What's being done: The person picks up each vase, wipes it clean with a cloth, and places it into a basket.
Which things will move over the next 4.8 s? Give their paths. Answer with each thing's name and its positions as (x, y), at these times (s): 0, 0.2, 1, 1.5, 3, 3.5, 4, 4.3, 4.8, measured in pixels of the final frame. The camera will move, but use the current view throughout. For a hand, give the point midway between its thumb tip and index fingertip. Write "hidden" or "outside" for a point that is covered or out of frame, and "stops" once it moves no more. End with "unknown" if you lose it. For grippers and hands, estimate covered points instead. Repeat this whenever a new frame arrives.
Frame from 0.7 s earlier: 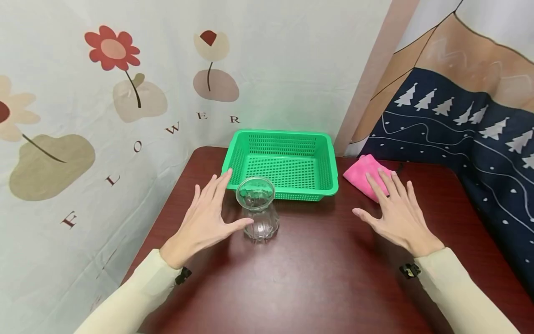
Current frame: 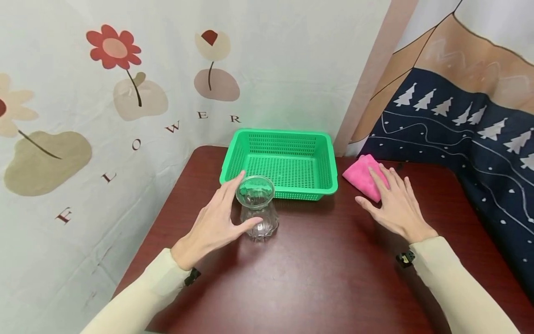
right hand: (357, 182) (356, 181) (353, 174) (353, 170) (352, 173) (353, 174) (355, 174) (359, 174) (361, 173)

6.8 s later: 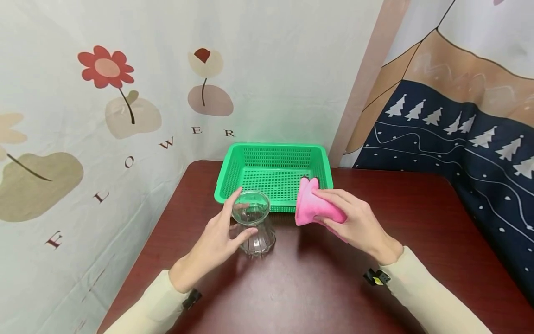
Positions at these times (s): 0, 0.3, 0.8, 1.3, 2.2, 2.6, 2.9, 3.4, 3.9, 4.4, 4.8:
pink cloth: (318, 206) (301, 215) (289, 221) (283, 226) (280, 231) (283, 235) (285, 240) stops
right hand: (310, 210) (294, 218) (279, 223) (275, 220) (268, 227) (269, 233) (272, 237) (272, 243) (273, 244) (273, 243) (273, 239)

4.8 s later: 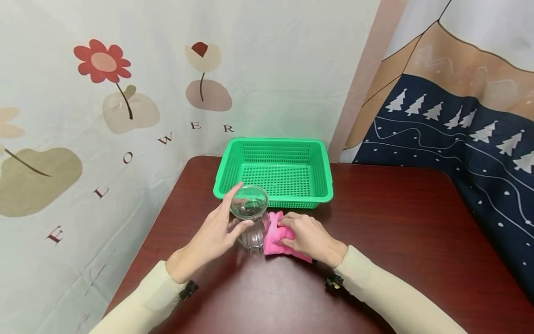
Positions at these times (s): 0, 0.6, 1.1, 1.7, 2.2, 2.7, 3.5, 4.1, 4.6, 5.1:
pink cloth: (284, 237) (279, 232) (275, 226) (277, 220) (277, 220) (275, 222) (275, 228) (279, 233) (281, 236) (284, 240)
right hand: (272, 234) (268, 227) (264, 223) (268, 215) (267, 216) (265, 219) (265, 223) (270, 231) (272, 235) (273, 241)

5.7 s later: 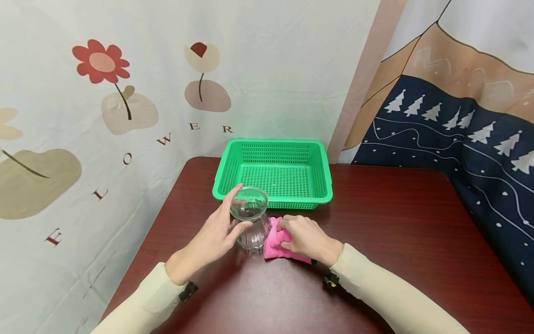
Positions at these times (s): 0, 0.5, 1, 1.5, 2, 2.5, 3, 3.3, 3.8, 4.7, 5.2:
pink cloth: (283, 240) (283, 241) (282, 240) (282, 239) (280, 236) (278, 233) (276, 230) (275, 226) (276, 220) stops
right hand: (272, 242) (272, 241) (273, 239) (270, 238) (269, 232) (267, 230) (265, 225) (264, 222) (268, 217) stops

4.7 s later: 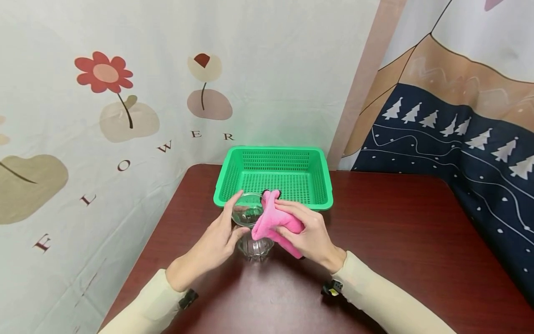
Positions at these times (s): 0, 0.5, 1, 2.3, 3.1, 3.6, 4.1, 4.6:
pink cloth: (277, 224) (276, 224) (276, 228) (282, 242) (285, 247) stops
right hand: (267, 219) (267, 221) (267, 225) (271, 239) (274, 247) (274, 245) stops

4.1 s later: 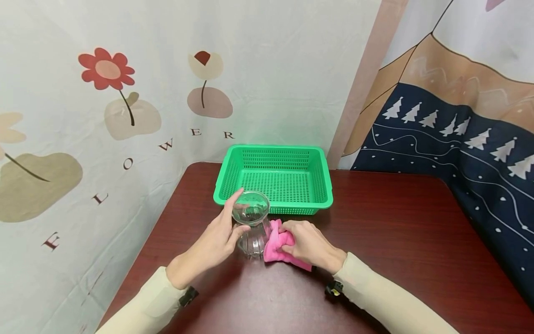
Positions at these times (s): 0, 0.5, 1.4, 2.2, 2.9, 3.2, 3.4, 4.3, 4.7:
pink cloth: (284, 245) (282, 244) (278, 238) (275, 231) (278, 224) (279, 223) (278, 224) (275, 227) (275, 229)
right hand: (275, 242) (275, 240) (268, 233) (265, 226) (269, 219) (268, 220) (268, 220) (266, 222) (265, 225)

